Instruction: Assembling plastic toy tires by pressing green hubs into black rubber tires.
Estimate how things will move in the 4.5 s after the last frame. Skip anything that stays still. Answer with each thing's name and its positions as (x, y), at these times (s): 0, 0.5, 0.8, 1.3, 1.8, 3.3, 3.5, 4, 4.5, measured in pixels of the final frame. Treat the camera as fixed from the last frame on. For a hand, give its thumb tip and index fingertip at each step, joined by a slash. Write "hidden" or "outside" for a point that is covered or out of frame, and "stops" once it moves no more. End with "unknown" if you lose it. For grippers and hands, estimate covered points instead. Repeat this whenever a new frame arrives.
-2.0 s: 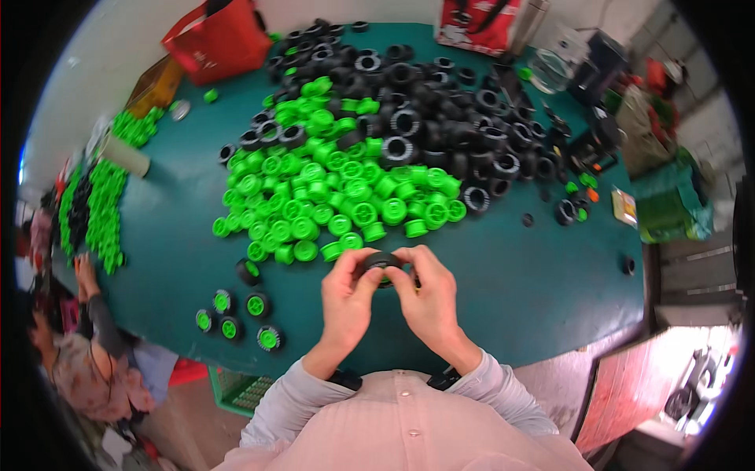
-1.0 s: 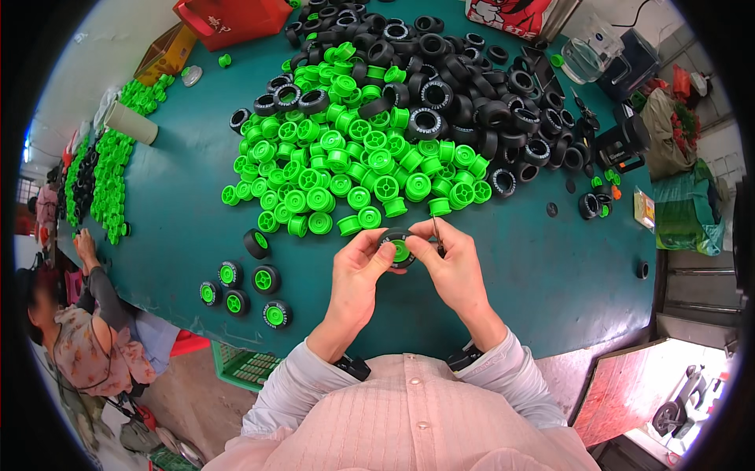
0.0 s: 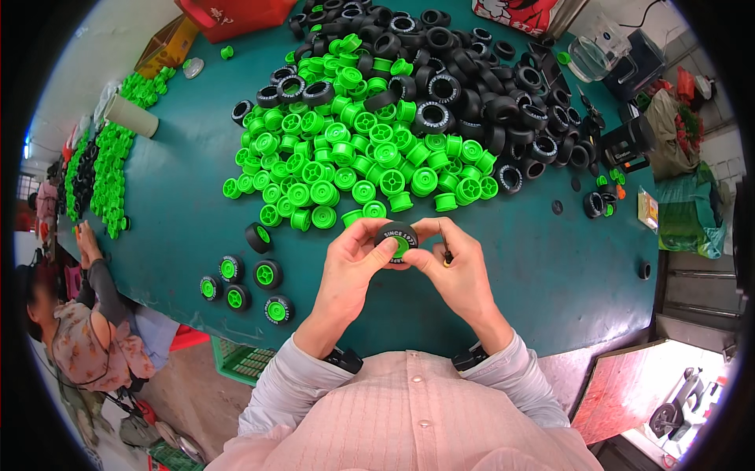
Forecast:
black toy wheel with green hub: (396, 243) (402, 254) (404, 249) (400, 247) (404, 260) (403, 249) (388, 242) (379, 241) (377, 242)
yellow-handled awl: (447, 253) (447, 254) (449, 259) (446, 261) (447, 265) hidden hidden (406, 244) (402, 249)
left hand: (396, 243)/(396, 225) (394, 251)/(395, 237) (397, 249)/(399, 234) (395, 240)/(400, 228) (394, 253)/(399, 242) (392, 252)/(407, 234) (381, 244)/(387, 211) (384, 243)/(380, 216) (387, 244)/(381, 218)
right hand: (409, 254)/(417, 237) (409, 252)/(415, 239) (414, 254)/(422, 241) (410, 258)/(417, 243) (412, 260)/(416, 246) (413, 260)/(419, 233) (435, 239)/(434, 233) (409, 249)/(412, 243) (405, 254)/(409, 253)

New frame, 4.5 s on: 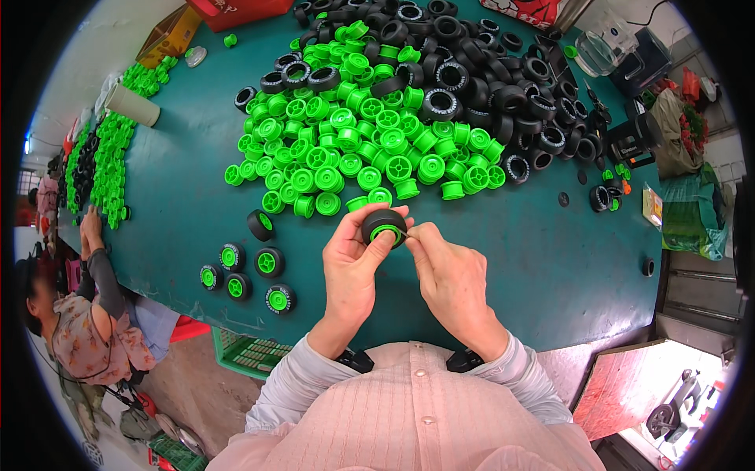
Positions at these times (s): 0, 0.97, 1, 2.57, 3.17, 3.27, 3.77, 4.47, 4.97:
black toy wheel with green hub: (383, 230) (391, 228) (391, 228) (394, 225) (366, 212) (374, 214) (384, 220) (372, 222) (381, 226)
yellow-handled awl: (408, 237) hidden hidden hidden hidden (416, 222) (404, 230) (397, 241) hidden
left hand: (393, 232)/(387, 205) (400, 232)/(393, 199) (401, 232)/(394, 199) (404, 231)/(399, 195) (369, 211)/(362, 188) (380, 212)/(374, 186) (396, 225)/(385, 194) (380, 225)/(372, 197) (392, 231)/(382, 202)
right hand: (412, 242)/(416, 241) (414, 234)/(415, 207) (415, 235)/(415, 208) (419, 240)/(421, 207) (420, 250)/(417, 217) (423, 236)/(417, 212) (409, 228)/(411, 201) (405, 236)/(400, 215) (399, 233)/(405, 210)

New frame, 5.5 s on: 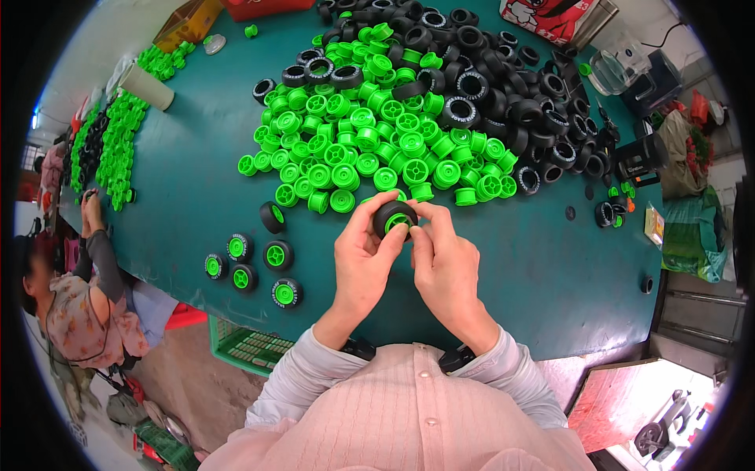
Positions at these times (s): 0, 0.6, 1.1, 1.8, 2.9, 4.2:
black toy wheel with green hub: (395, 220) (383, 222) (397, 224) (403, 220) (413, 233) (406, 242)
left hand: (404, 227)/(397, 195) (392, 223)/(388, 199) (407, 235)/(398, 203) (412, 231)/(407, 196) (398, 226)/(405, 215) (408, 241)/(411, 223)
right hand: (416, 230)/(421, 208) (428, 235)/(428, 214) (417, 231)/(421, 215) (422, 230)/(428, 208) (426, 231)/(425, 225) (414, 246)/(426, 233)

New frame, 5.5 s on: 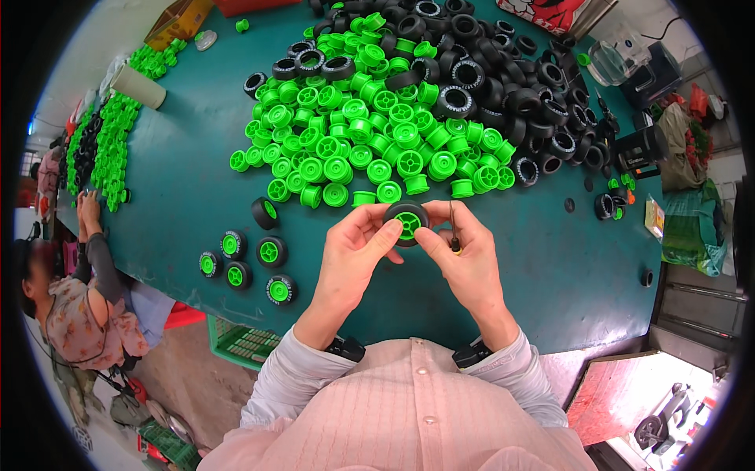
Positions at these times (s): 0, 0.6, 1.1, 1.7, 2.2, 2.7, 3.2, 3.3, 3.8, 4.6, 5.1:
black toy wheel with green hub: (406, 224) (413, 221) (413, 224) (399, 220) (401, 222) (402, 228) (406, 240) (387, 250) hidden hidden hidden
yellow-handled awl: (454, 239) (460, 251) (458, 245) (455, 247) (452, 250) (452, 253) (453, 250) (439, 250) (458, 278) (455, 277) (448, 290)
black toy wheel with green hub: (265, 213) (265, 213) (265, 213) (265, 213) (265, 213) (265, 213) (265, 213) (265, 213) (264, 205) (172, 318) hidden
black toy wheel with green hub: (210, 265) (210, 265) (210, 265) (210, 265) (210, 265) (210, 265) (210, 265) (210, 265) (210, 265) (210, 265) (205, 287)
black toy wheel with green hub: (232, 245) (232, 245) (232, 245) (232, 245) (232, 245) (232, 245) (232, 245) (232, 245) (232, 245) (232, 245) (215, 261)
left hand: (396, 224)/(401, 214) (392, 224)/(411, 220) (397, 220)/(405, 208) (405, 237)/(394, 194) (413, 249)/(396, 190) (415, 261)/(389, 182) (395, 237)/(400, 223) (380, 245)/(384, 226) (290, 221)/(265, 190) (181, 314)/(161, 310) (207, 249)/(186, 226)
right hand: (419, 233)/(424, 220) (435, 215)/(426, 213) (424, 227)/(425, 216) (410, 246)/(425, 206) (417, 231)/(419, 215) (419, 233)/(416, 219) (413, 243)/(415, 231) (401, 253)/(400, 234) (431, 225)/(426, 219) (423, 229)/(416, 226) (415, 239)/(407, 236)

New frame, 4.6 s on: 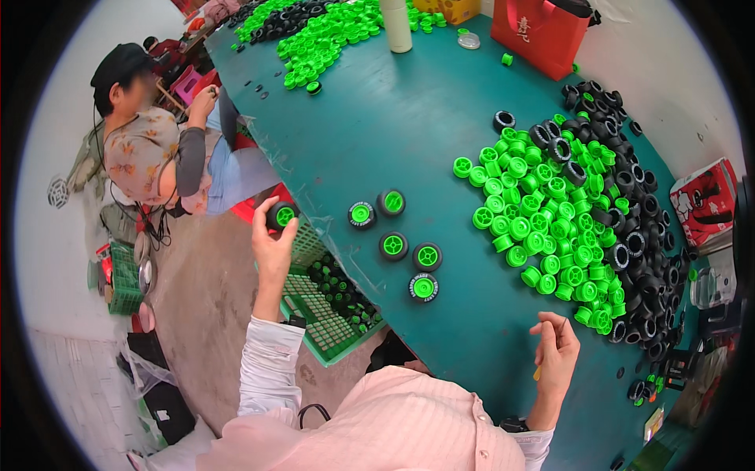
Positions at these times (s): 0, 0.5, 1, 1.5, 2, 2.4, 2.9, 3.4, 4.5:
yellow-handled awl: (539, 367) (531, 373) (522, 370) (526, 372) (530, 376) (528, 374) (528, 377) (533, 377) (544, 386)
black toy wheel with green hub: (361, 214) (340, 224) (320, 233) hidden hidden hidden hidden hidden hidden
black toy wheel with green hub: (392, 201) (368, 212) (335, 229) hidden hidden hidden hidden hidden hidden
black toy wheel with green hub: (393, 246) (393, 246) (393, 246) (393, 246) (373, 238) (360, 242) hidden hidden hidden
black toy wheel with green hub: (427, 257) (427, 257) (427, 257) (427, 257) (397, 235) (380, 228) (321, 224) hidden hidden
black toy wheel with green hub: (422, 287) (422, 287) (422, 287) (422, 287) (416, 263) (402, 250) (328, 237) hidden hidden
left hand: (292, 221)/(276, 200) (373, 198)/(373, 166) (339, 238)/(330, 219) (397, 301)/(375, 240) (433, 263)/(413, 226) (414, 251)/(390, 211) (344, 226)/(318, 201) (333, 281)/(327, 293) (491, 288)/(500, 264)
right hand: (547, 321)/(541, 316) (540, 325)/(534, 319) (528, 320)/(523, 315) (532, 322)/(526, 317) (538, 327)/(533, 322) (535, 326)/(530, 321) (535, 330)/(530, 325) (541, 329)/(534, 325) (554, 344)/(548, 339)

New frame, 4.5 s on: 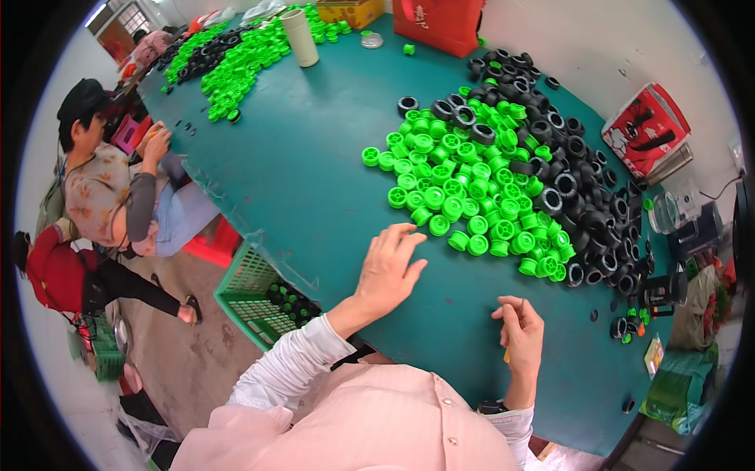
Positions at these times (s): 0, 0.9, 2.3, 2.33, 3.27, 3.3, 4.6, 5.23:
yellow-handled awl: (510, 349) (510, 338) (528, 355) (527, 355) hidden hidden hidden hidden
green plastic hub: (420, 215) (420, 215) (420, 215) (420, 215) (420, 215) (420, 215) (420, 215) (513, 276)
green plastic hub: (439, 225) hidden (433, 223) (434, 224) (512, 306) (513, 303) (491, 291) (491, 291)
green plastic hub: (458, 240) (458, 240) (458, 240) (458, 240) (483, 248) (482, 247) (521, 300) (521, 300)
black rubber tire: hidden hidden hidden hidden hidden hidden (587, 281) (532, 332)
left hand: (423, 263)/(424, 238) (435, 270)/(427, 254) (434, 242)/(445, 224) (435, 242)/(446, 225) (467, 275)/(481, 254) (470, 277)/(484, 255) (454, 320)/(476, 284) (444, 307)/(459, 265)
right hand: (507, 305)/(500, 302) (491, 284)/(487, 283) (528, 308)/(522, 306) (527, 307)/(521, 305) (512, 313)/(517, 301) (514, 311)/(520, 298) (521, 307)/(542, 295) (541, 328)/(544, 318)

